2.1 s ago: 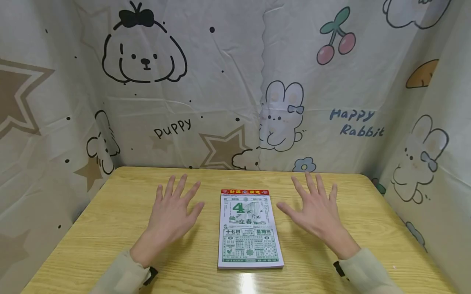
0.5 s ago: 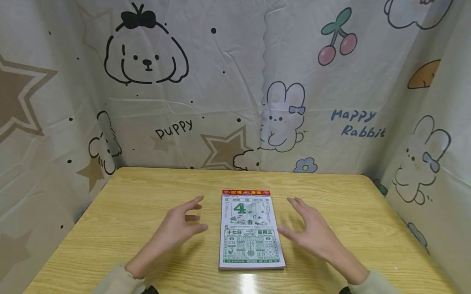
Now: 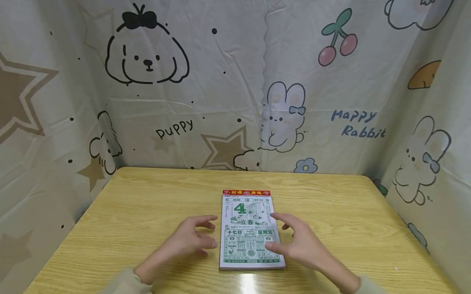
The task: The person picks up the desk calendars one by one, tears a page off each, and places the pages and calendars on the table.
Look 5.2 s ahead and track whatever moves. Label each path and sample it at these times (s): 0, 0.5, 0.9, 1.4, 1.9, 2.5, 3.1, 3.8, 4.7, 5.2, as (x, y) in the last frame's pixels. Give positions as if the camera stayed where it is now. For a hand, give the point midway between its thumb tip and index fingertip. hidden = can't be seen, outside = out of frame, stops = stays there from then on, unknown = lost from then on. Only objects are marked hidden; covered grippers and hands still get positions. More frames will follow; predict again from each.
green and white calendar page numbered 4: (249, 229) (249, 229) (249, 229) (249, 229) (249, 229) (249, 228) (250, 222) (251, 220) (256, 223) (258, 222)
left hand: (218, 228) (224, 237) (223, 236) (221, 232) (219, 232) (222, 228) (224, 225) stops
right hand: (266, 226) (255, 241) (251, 243) (251, 246) (252, 244) (257, 233) (265, 229) (258, 217) (268, 213) (271, 210)

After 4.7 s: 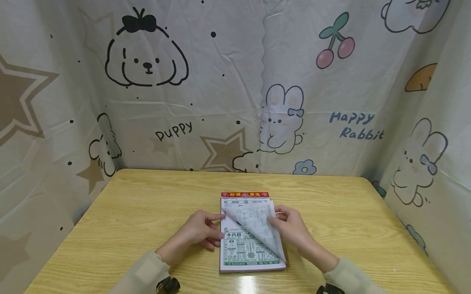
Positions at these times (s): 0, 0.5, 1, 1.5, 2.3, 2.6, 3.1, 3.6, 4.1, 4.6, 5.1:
right hand: (266, 214) (270, 212) (267, 211) (267, 215) (271, 217) (272, 218) (275, 218) (277, 219) stops

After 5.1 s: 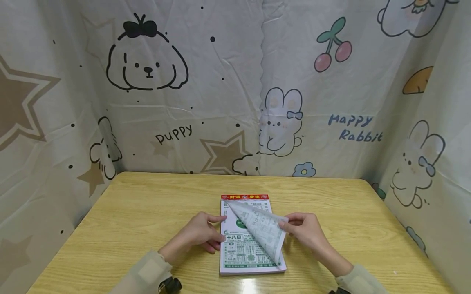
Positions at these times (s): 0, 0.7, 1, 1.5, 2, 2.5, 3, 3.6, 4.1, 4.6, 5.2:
green and white calendar page numbered 4: (263, 228) (264, 228) (265, 228) (265, 228) (269, 227) (270, 227) (270, 227) (272, 226) (272, 227) (274, 227) (277, 227)
right hand: (279, 221) (280, 221) (281, 221) (282, 221) (288, 220) (289, 219) (289, 220) (290, 218) (291, 219) (293, 219) (298, 219)

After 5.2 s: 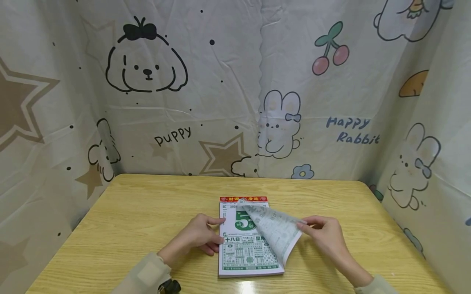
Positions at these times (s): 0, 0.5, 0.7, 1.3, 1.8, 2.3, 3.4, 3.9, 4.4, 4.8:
green and white calendar page numbered 4: (276, 229) (277, 229) (277, 229) (280, 230) (280, 230) (282, 230) (285, 230) stops
right hand: (297, 220) (297, 220) (297, 221) (301, 221) (301, 222) (304, 222) (308, 222) stops

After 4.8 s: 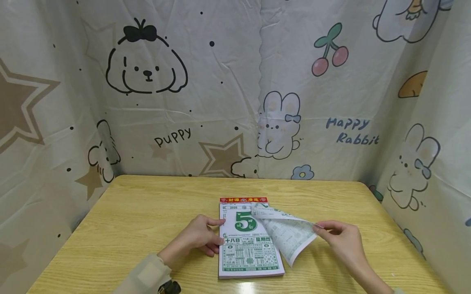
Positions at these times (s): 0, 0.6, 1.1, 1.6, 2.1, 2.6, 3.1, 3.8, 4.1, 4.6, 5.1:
green and white calendar page numbered 4: (288, 230) (288, 231) (289, 231) (289, 231) (290, 231) (294, 230) (295, 230) (296, 230) (297, 230) (299, 231) (301, 231)
right hand: (312, 224) (314, 224) (316, 224) (316, 224) (319, 224) (323, 225) (324, 225) (326, 224) (327, 225) (328, 225) (332, 225)

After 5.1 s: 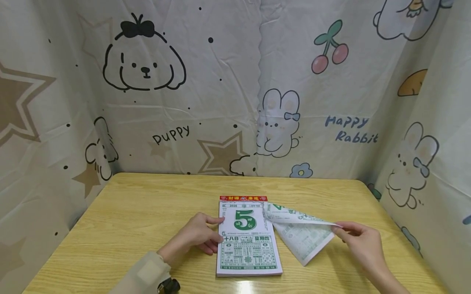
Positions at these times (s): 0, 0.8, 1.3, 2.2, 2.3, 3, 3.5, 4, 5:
green and white calendar page numbered 4: (300, 229) (307, 221) (309, 212) (341, 210) (342, 206) (338, 233) (337, 243) (326, 241) (321, 238)
right hand: (330, 224) (338, 221) (343, 219) (363, 205) (358, 208) (320, 259) (314, 231) (300, 226) (315, 229)

